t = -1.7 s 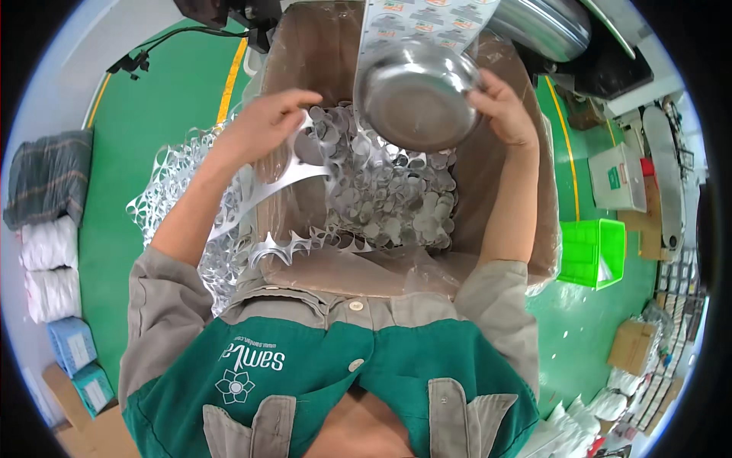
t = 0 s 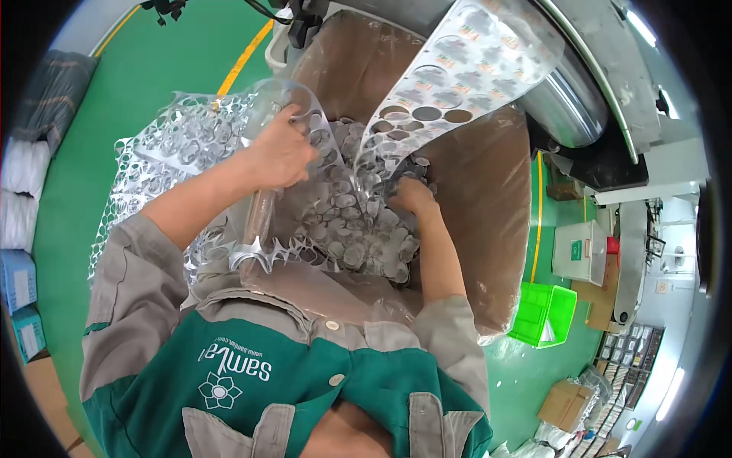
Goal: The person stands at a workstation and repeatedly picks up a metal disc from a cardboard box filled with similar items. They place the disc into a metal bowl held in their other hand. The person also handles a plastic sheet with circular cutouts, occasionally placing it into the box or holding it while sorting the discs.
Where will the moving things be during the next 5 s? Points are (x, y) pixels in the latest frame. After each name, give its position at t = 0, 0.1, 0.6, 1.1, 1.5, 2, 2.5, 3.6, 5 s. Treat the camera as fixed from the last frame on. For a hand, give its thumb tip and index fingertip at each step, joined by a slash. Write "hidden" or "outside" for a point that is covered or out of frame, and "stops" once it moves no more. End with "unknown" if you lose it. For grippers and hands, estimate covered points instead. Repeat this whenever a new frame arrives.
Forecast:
stainless steel bowl: (403, 183) (408, 196) (407, 213) (428, 166) (399, 201) (359, 209) (447, 154) (395, 235) (408, 229)
foil sheet with circular cutouts: (320, 155) (325, 149) (320, 143) (306, 184) (220, 176) (294, 196) (290, 173) (283, 165) (243, 197)
left hand: (303, 177)/(302, 160) (307, 178)/(309, 159) (311, 182)/(318, 164) (318, 145)/(330, 141) unknown
right hand: (391, 205)/(405, 193) (401, 197)/(413, 184) (420, 191)/(424, 194) (468, 170)/(463, 146) (399, 193)/(408, 182) (375, 188)/(374, 183) (490, 167)/(475, 137) (394, 215)/(406, 211) (402, 219)/(411, 204)

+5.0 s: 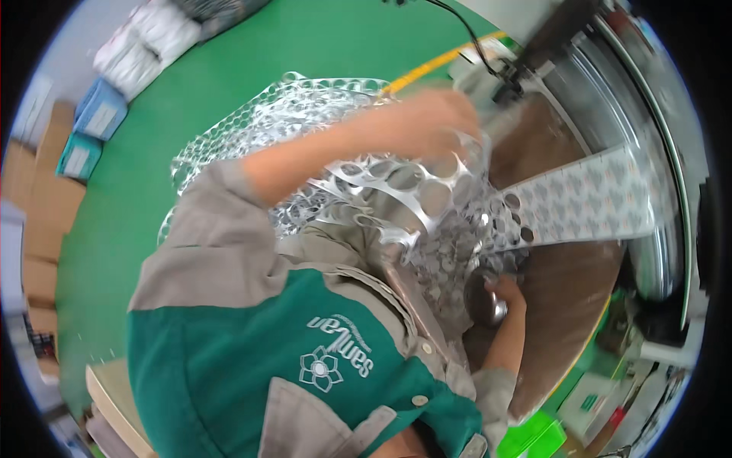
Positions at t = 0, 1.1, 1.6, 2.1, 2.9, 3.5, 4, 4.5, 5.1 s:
stainless steel bowl: (485, 298) (465, 295) (533, 240) (512, 246) (493, 292) (473, 283) (570, 232) (486, 300) (469, 303)
foil sheet with circular cutouts: (429, 189) (449, 207) (459, 198) (445, 236) (454, 213) (453, 236) (456, 220) (484, 210) (474, 209)
left hand: (462, 156)/(478, 140) (439, 222)/(446, 202) (447, 230)/(463, 210) (419, 217)/(442, 205) (393, 44)/(418, 25) (426, 224)/(450, 215) (476, 184)/(489, 183) (498, 173)/(513, 179) (471, 213)/(479, 215)
right hand: (486, 287)/(498, 278) (460, 283)/(468, 274) (547, 267)/(540, 257) (521, 242)/(529, 226) (485, 289)/(494, 285) (485, 267)/(493, 268) (591, 254)/(590, 241) (496, 285)/(504, 278) (479, 287)/(489, 285)

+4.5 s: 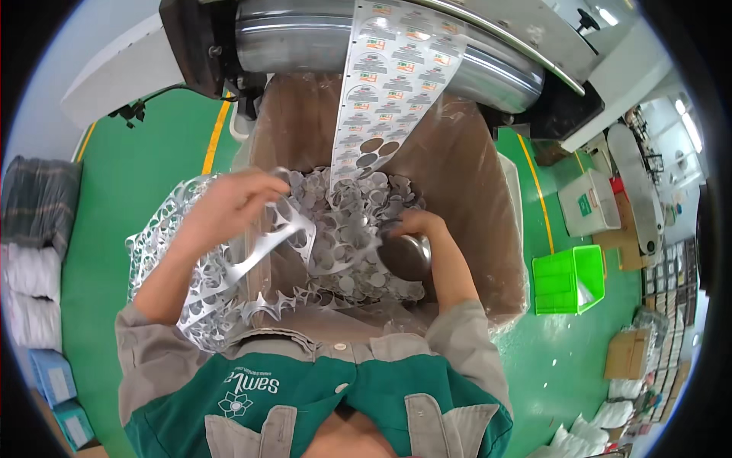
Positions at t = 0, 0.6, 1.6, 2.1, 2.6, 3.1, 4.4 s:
stainless steel bowl: (404, 252) (400, 262) (407, 260) (450, 137) (410, 231) (362, 218) (400, 209)
foil sheet with circular cutouts: (292, 229) (303, 221) (248, 222) (282, 212) (301, 221) (220, 234) (295, 230)
left hand: (268, 197)/(283, 187) (301, 228)/(310, 222) (33, 235)/(29, 218) (297, 241)/(293, 217) (290, 232)/(291, 223) (141, 158)/(158, 113) (282, 232)/(283, 215)
right hand: (398, 235)/(401, 223) (394, 245)/(401, 234) (395, 246)/(407, 239) (468, 156)/(446, 142) (401, 223)/(407, 204) (378, 207)/(378, 196) (395, 202)/(402, 186)

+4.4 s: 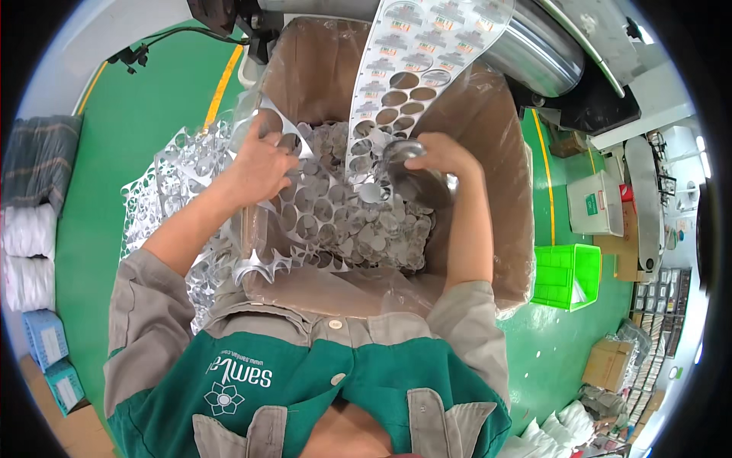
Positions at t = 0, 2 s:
stainless steel bowl: (414, 174) (352, 161)
foil sheet with circular cutouts: (300, 183) (252, 127)
left hand: (285, 184)/(288, 166) (128, 53)/(162, 14)
right hand: (411, 166)/(419, 150) (398, 153)/(401, 134)

